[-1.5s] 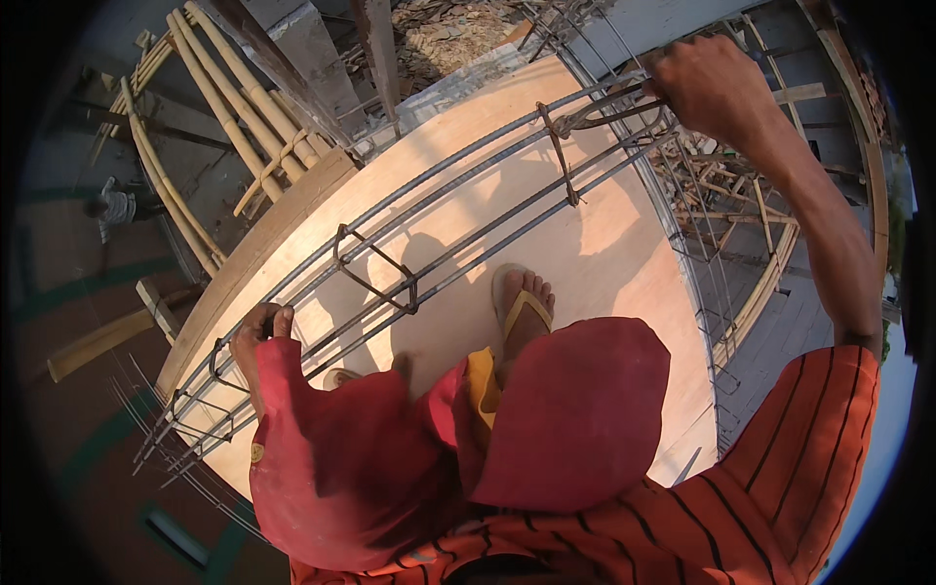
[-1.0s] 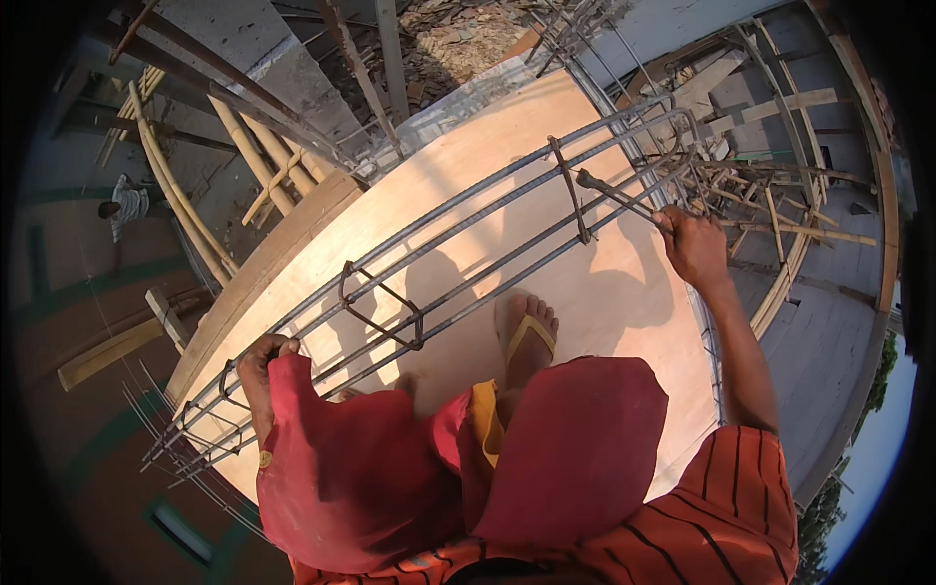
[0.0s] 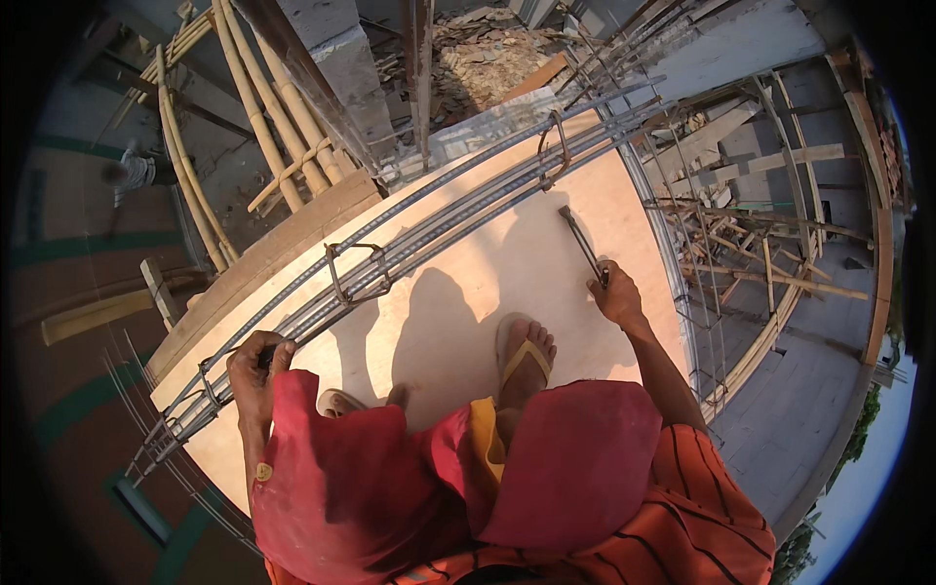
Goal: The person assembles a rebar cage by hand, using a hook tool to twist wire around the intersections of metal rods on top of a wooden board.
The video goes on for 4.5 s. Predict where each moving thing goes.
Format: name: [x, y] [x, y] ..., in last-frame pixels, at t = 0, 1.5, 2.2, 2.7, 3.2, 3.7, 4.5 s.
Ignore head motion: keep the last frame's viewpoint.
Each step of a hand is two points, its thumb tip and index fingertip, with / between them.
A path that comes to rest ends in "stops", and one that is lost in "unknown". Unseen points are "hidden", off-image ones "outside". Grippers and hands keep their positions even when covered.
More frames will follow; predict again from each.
long steel rebar cage: [363, 272] [357, 271] [355, 274] [373, 267] [331, 278] [290, 343] [355, 283]
long-handled metal pincers: [585, 249] [477, 257] [483, 244] [666, 153] [648, 218] [634, 203] [554, 257]
rectangular steel stirrup: [553, 149] [567, 137] [599, 122] [632, 117] hidden hidden [609, 141]
left hand: [291, 343]/[282, 351] [279, 342]/[272, 354] [283, 341]/[273, 354] [290, 343]/[277, 306] [254, 342]/[246, 291] [229, 402]/[229, 353] [238, 390]/[232, 362]
right hand: [593, 274]/[598, 269] [522, 268]/[520, 252] [534, 254]/[523, 241] [656, 168]/[651, 162] [642, 211]/[642, 229] [622, 210]/[619, 223] [564, 293]/[568, 293]

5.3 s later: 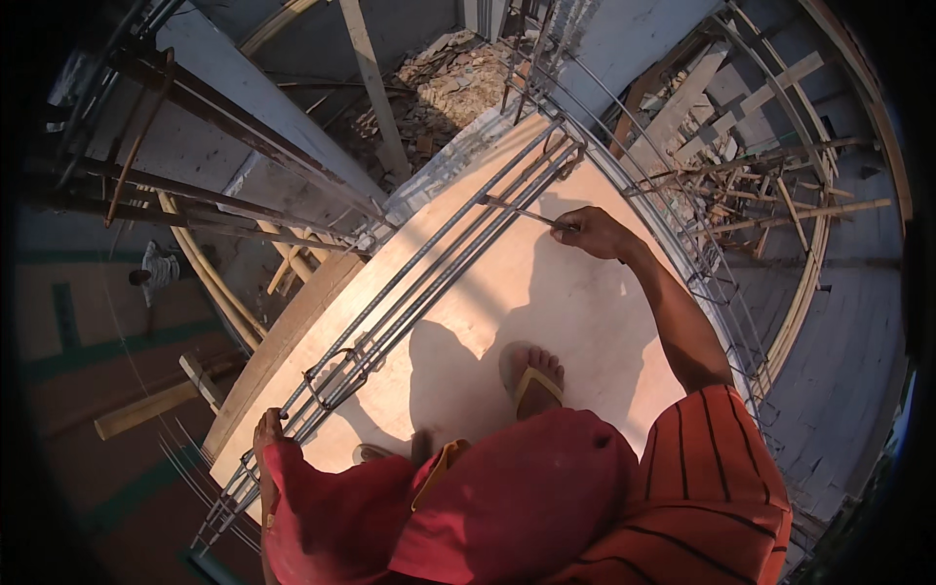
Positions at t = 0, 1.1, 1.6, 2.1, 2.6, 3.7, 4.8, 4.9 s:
long steel rebar cage: [358, 348] [364, 348] [370, 343] [379, 339] [368, 339] [362, 329] [391, 352] [390, 353]
long-handled metal pincers: [532, 215] [605, 179] [597, 157] [641, 174] [623, 176] [647, 109] [698, 71] [700, 82]
rectangular steel stirrup: [565, 149] [562, 145] [562, 148] [603, 140] [593, 144] [594, 139] [654, 167] [647, 165]
left hand: [280, 442]/[279, 420] [289, 440]/[284, 416] [293, 431]/[289, 410] [299, 428]/[292, 405] [289, 426]/[282, 394] [426, 296]/[437, 262] [472, 334]/[466, 337] [469, 327]/[461, 330]
right hand: [556, 231]/[560, 233] [626, 181]/[624, 168] [625, 163]/[625, 151] [646, 178]/[652, 172] [631, 195]/[639, 197] [625, 150]/[636, 146] [685, 94]/[690, 91] [685, 104]/[687, 100]

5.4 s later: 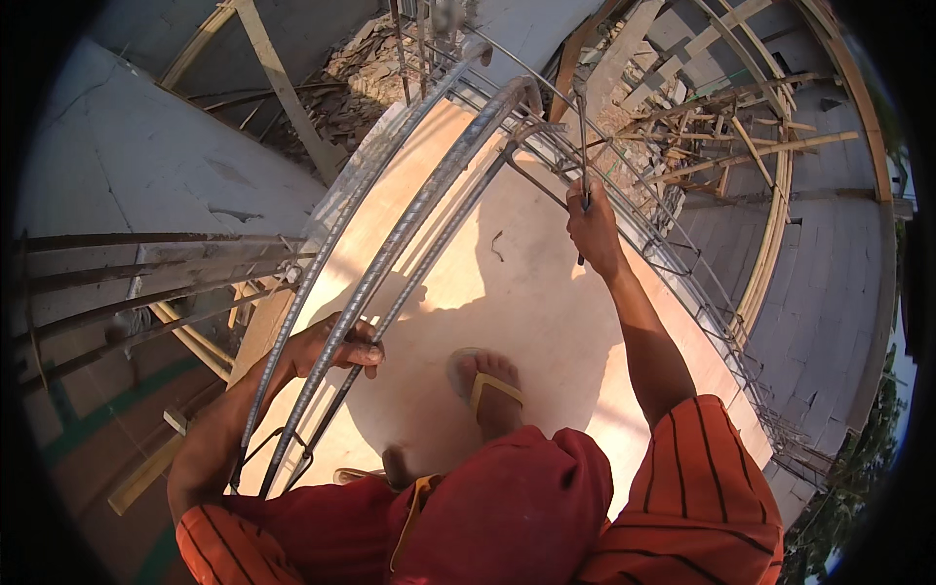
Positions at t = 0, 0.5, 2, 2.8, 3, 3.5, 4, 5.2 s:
long steel rebar cage: [319, 377] [321, 393] [325, 398] [309, 401] [295, 414] [307, 420] [306, 427] [283, 470]
long-handled metal pincers: [584, 161] [588, 163] [531, 278] [516, 253] stops
rectangular steel stirrup: [541, 161] [557, 154] [500, 235] [563, 304] stops
left hand: [384, 353]/[378, 360] [388, 365]/[380, 371] [407, 347]/[392, 356] [353, 309]/[362, 295] [271, 321]/[275, 298] [339, 499]/[323, 482] [340, 517]/[331, 499] [300, 504]/[287, 481]
right hand: [571, 191]/[577, 188] [566, 199]/[579, 197] [515, 218]/[498, 223] [367, 298]/[355, 265] [365, 269]/[363, 267] [384, 241]/[386, 260] [384, 247]/[381, 256] [375, 373]/[394, 382]

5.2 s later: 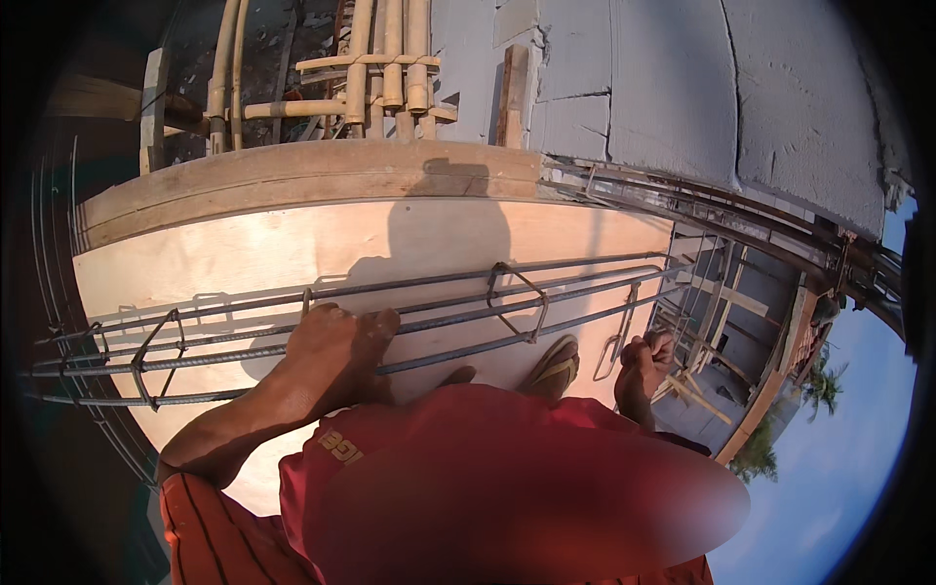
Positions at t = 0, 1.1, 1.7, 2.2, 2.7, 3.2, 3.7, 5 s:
long steel rebar cage: [388, 322] [348, 328] [351, 322] [289, 288] [233, 262] [230, 251] [228, 255] [233, 266]
left hand: [381, 383]/[376, 338] [278, 386]/[283, 308] [156, 392]/[164, 348] unknown
right hand: [642, 334]/[650, 347] [606, 320]/[595, 259] [617, 294]/[620, 282] [418, 332]/[408, 286] [337, 286]/[305, 249] [331, 272]/[301, 243] [330, 273]/[299, 240] [319, 287]/[289, 252]

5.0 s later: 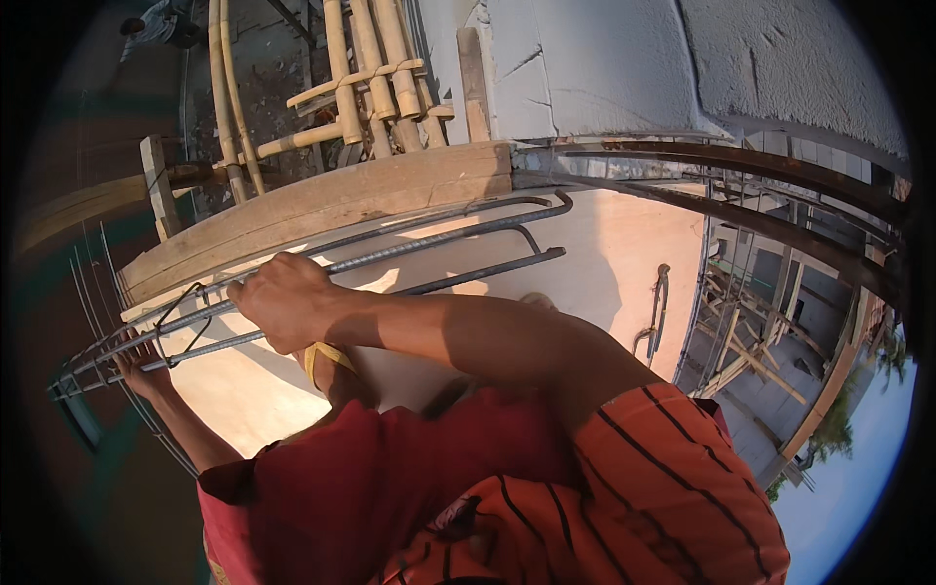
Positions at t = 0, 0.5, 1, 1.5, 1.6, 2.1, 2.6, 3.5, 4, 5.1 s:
long steel rebar cage: [241, 304] [256, 315] [248, 305] [245, 302] [244, 301] [256, 294] [250, 297] [253, 299] [253, 296] [263, 294]
right hand: [285, 324]/[258, 298] [298, 334]/[275, 303] [292, 323]/[266, 297] [290, 320]/[265, 294] [289, 320]/[263, 294] [293, 323]/[270, 294] [294, 319]/[261, 286] [293, 321]/[267, 290] [294, 323]/[271, 294] [293, 309]/[268, 276]

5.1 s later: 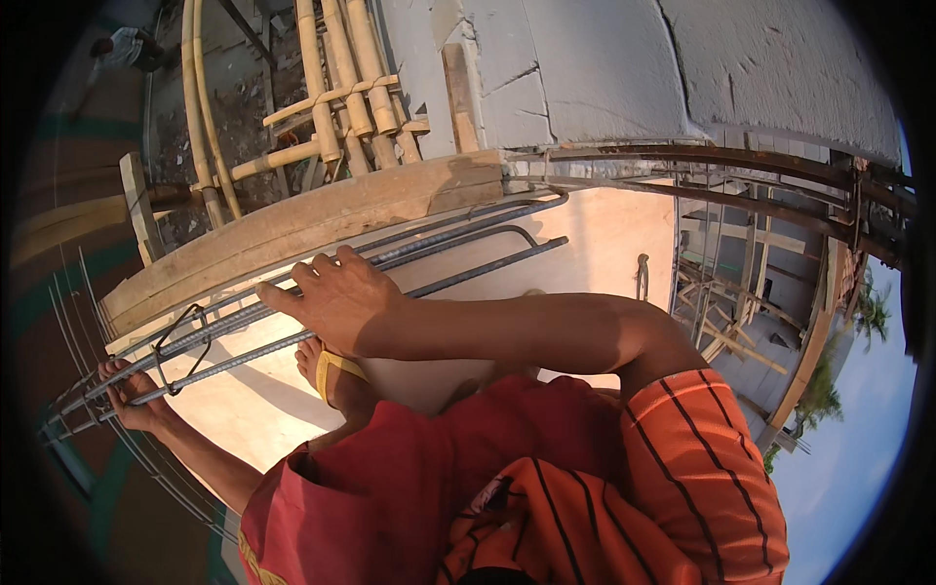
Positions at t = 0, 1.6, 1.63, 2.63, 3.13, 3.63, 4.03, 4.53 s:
long steel rebar cage: [260, 312] [253, 287] [252, 284] [258, 285] [259, 283] [266, 282] [264, 287] [275, 283]
left hand: [108, 386]/[102, 368] [97, 370]/[92, 356] [98, 369]/[93, 356] [98, 370]/[92, 357] [97, 370]/[96, 362] [95, 369]/[96, 366] [93, 370]/[93, 369] [98, 361]/[97, 355]
right hand: [306, 320]/[277, 287] [469, 316]/[434, 290] [467, 299]/[437, 270] [452, 216]/[444, 190] [456, 220]/[450, 193] [510, 216]/[491, 158] [545, 167]/[539, 173] [561, 168]/[533, 157]

